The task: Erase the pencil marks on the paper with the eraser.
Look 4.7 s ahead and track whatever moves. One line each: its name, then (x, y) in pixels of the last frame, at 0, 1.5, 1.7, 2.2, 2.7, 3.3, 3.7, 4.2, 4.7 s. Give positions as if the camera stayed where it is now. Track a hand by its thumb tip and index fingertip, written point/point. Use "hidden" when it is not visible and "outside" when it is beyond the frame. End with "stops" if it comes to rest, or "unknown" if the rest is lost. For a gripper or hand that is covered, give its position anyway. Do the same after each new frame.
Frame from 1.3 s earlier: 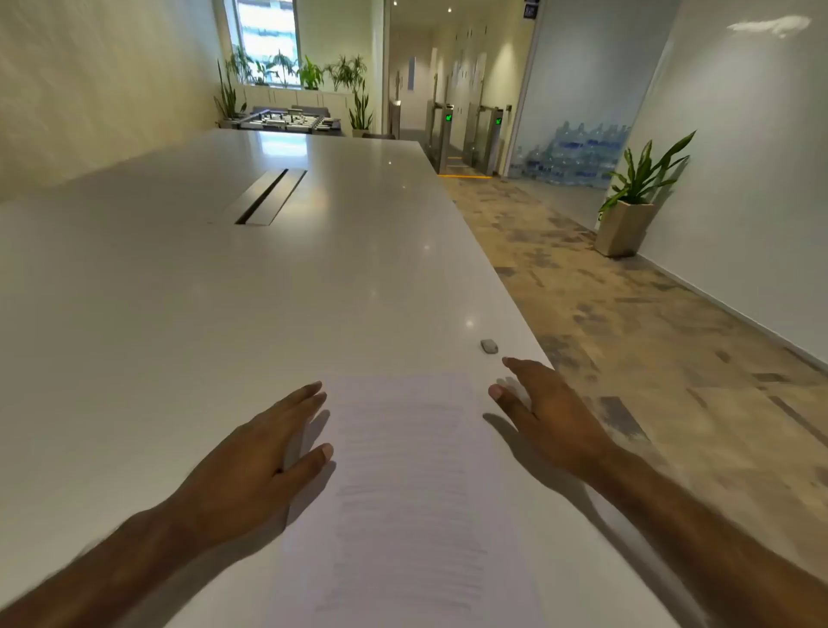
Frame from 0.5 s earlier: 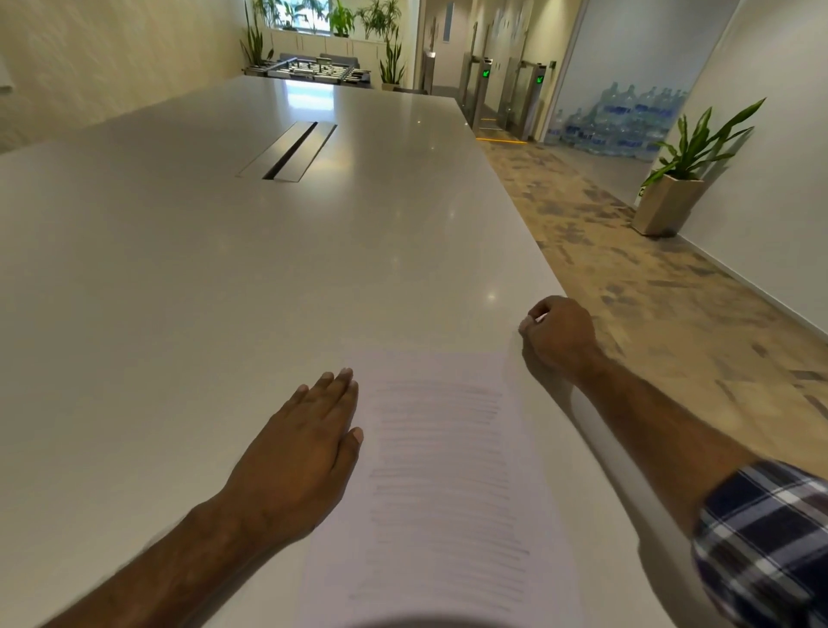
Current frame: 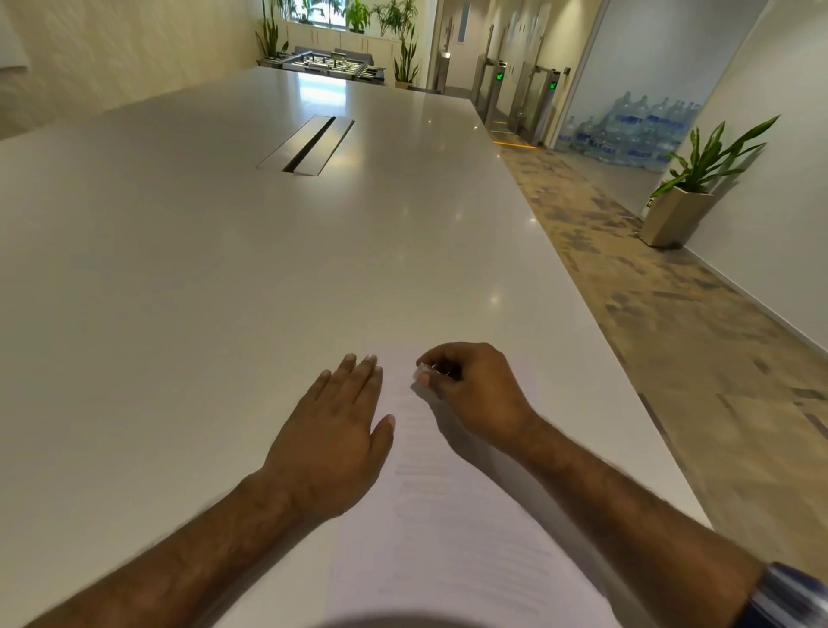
small white eraser: (422, 372) (389, 378) (432, 354) (394, 393) (443, 372) (424, 388) (451, 387) (386, 417) (397, 410)
left hand: (389, 414)/(380, 358) (382, 406)/(380, 352) stops
right hand: (421, 367)/(417, 368) (392, 376)/(398, 399) (437, 346)/(446, 373) (403, 385)/(413, 415) (454, 367)/(461, 398) (429, 381)/(430, 404) (459, 372)/(456, 387) (391, 411)/(386, 425) (409, 407)/(411, 435)

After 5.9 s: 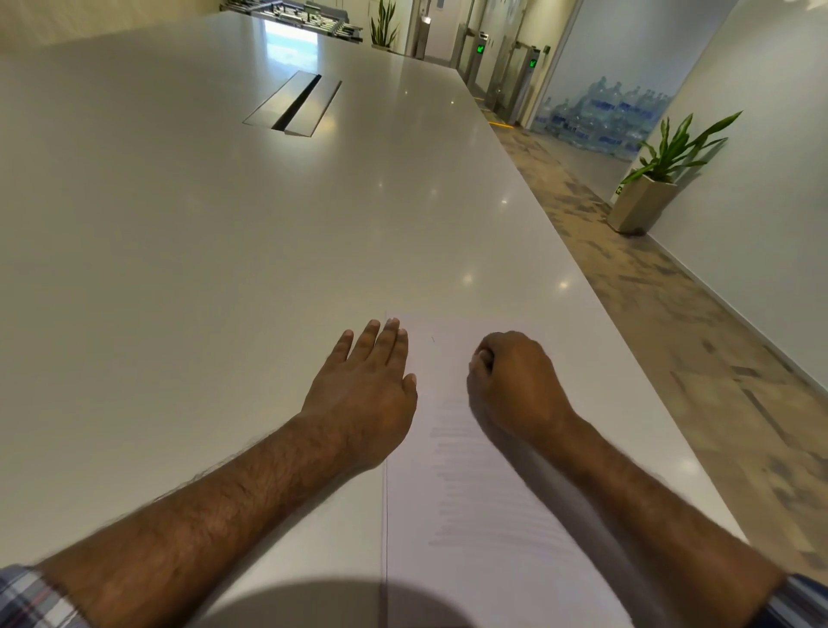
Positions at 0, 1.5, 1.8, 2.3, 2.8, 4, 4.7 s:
small white eraser: (479, 357) (463, 351) (471, 360) (434, 406) (470, 378) (432, 435) (434, 434)
left hand: (408, 369)/(401, 320) (410, 367)/(402, 319) (409, 368)/(401, 320) (407, 368)/(400, 320) (406, 368)/(399, 320) (410, 401)/(403, 348) (410, 400)/(403, 349)
right hand: (482, 350)/(479, 374) (464, 355)/(460, 375) (474, 360)/(471, 380) (456, 387)/(457, 413) (479, 370)/(485, 396) (431, 426)/(449, 469) (447, 415)/(460, 451)

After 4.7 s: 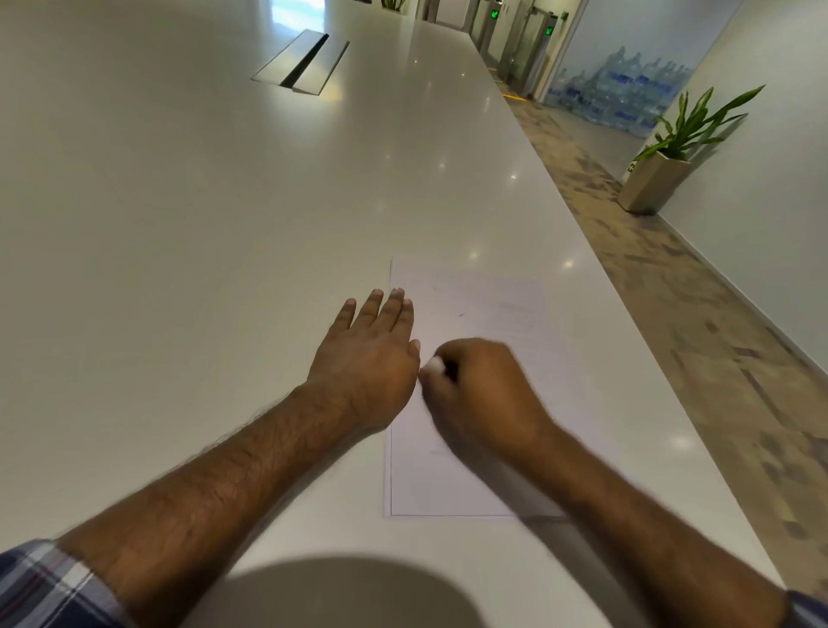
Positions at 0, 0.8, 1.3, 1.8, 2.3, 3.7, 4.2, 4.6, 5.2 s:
small white eraser: (433, 366) (472, 348) (473, 347) (458, 367) (481, 364) (453, 383) (475, 378) (520, 361) (515, 377)
right hand: (446, 349)/(457, 382) (473, 342)/(491, 373) (470, 342)/(491, 373) (469, 353)/(489, 385) (480, 360)/(503, 392) (453, 382)/(479, 413) (472, 374)/(499, 410) (515, 355)/(512, 369) (525, 368)/(518, 364)

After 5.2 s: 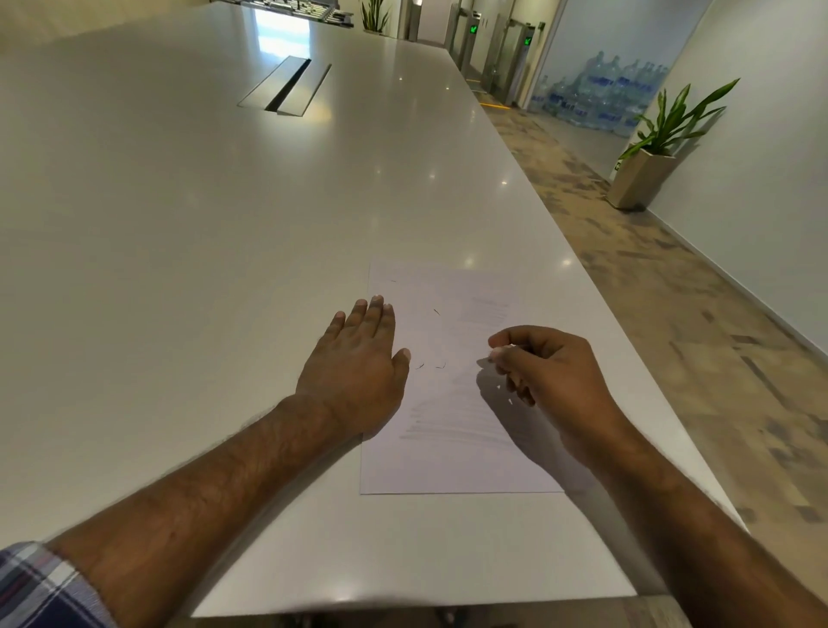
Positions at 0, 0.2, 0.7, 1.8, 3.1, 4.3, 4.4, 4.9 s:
small white eraser: (489, 360) (506, 348) (545, 350) (425, 386) (469, 390) (456, 427) (508, 414) (481, 419)
left hand: (401, 343)/(384, 296) (403, 342)/(383, 297) (398, 341)/(389, 298) (396, 359)/(389, 314) stops
right hand: (497, 351)/(491, 348) (515, 342)/(510, 342) (555, 344)/(545, 333) (429, 390)/(429, 415) (467, 385)/(463, 412) (460, 425)/(458, 449) (516, 409)/(512, 433) (485, 416)/(482, 440)

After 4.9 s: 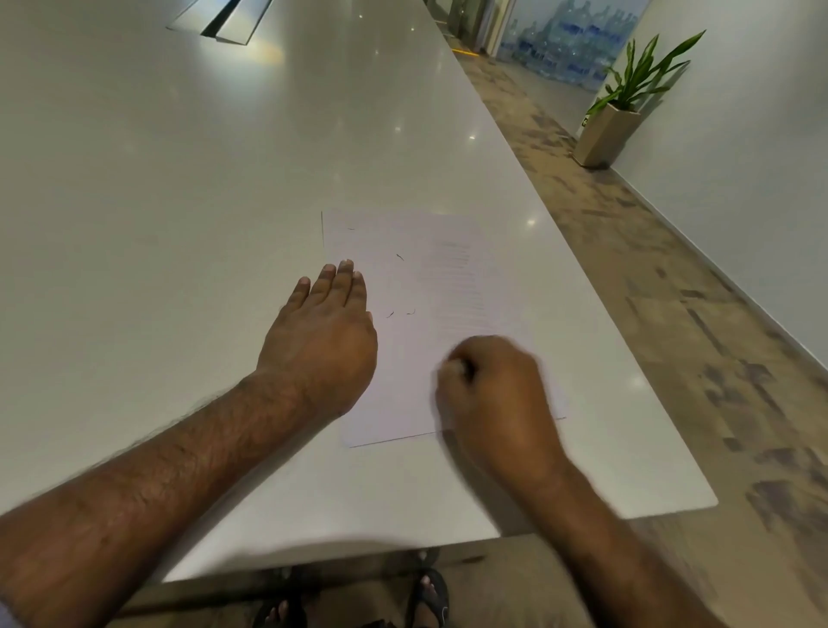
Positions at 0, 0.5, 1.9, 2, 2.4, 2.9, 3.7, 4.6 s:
small white eraser: (452, 368) (539, 323) (438, 321) (423, 334) (456, 293) (452, 291) (421, 315) (443, 249)
left hand: (359, 312)/(353, 264) (359, 311)/(352, 266) (391, 315)/(376, 268) stops
right hand: (455, 365)/(453, 389) (528, 314)/(525, 323) (439, 334)/(448, 357) (430, 334)/(441, 361) (459, 287)/(466, 312) (444, 306)/(449, 324) (431, 300)/(434, 315) (447, 246)/(450, 255)

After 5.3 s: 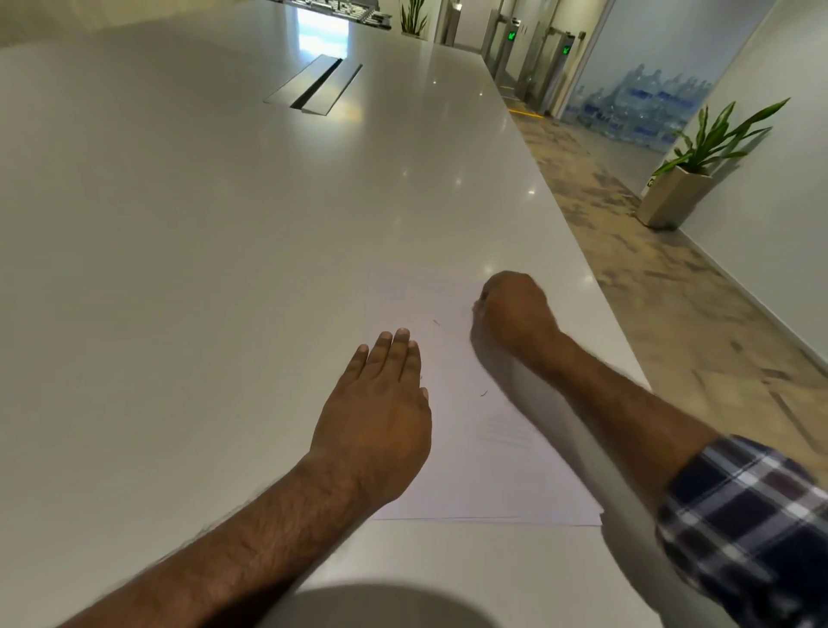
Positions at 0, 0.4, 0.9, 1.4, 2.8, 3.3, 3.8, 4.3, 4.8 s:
small white eraser: (477, 307) (475, 308) (530, 309) (499, 311) (498, 308) (478, 304) (485, 321) (490, 325) (516, 303)
left hand: (419, 381)/(411, 327) (419, 382)/(410, 328) (428, 321)/(420, 278) stops
right hand: (467, 309)/(475, 317) (484, 300)/(484, 312) (532, 297)/(523, 314) (499, 307)/(492, 302) (504, 302)/(504, 308) (489, 309)/(484, 314) (507, 318)/(497, 323) (504, 332)/(494, 337) (523, 315)/(513, 317)

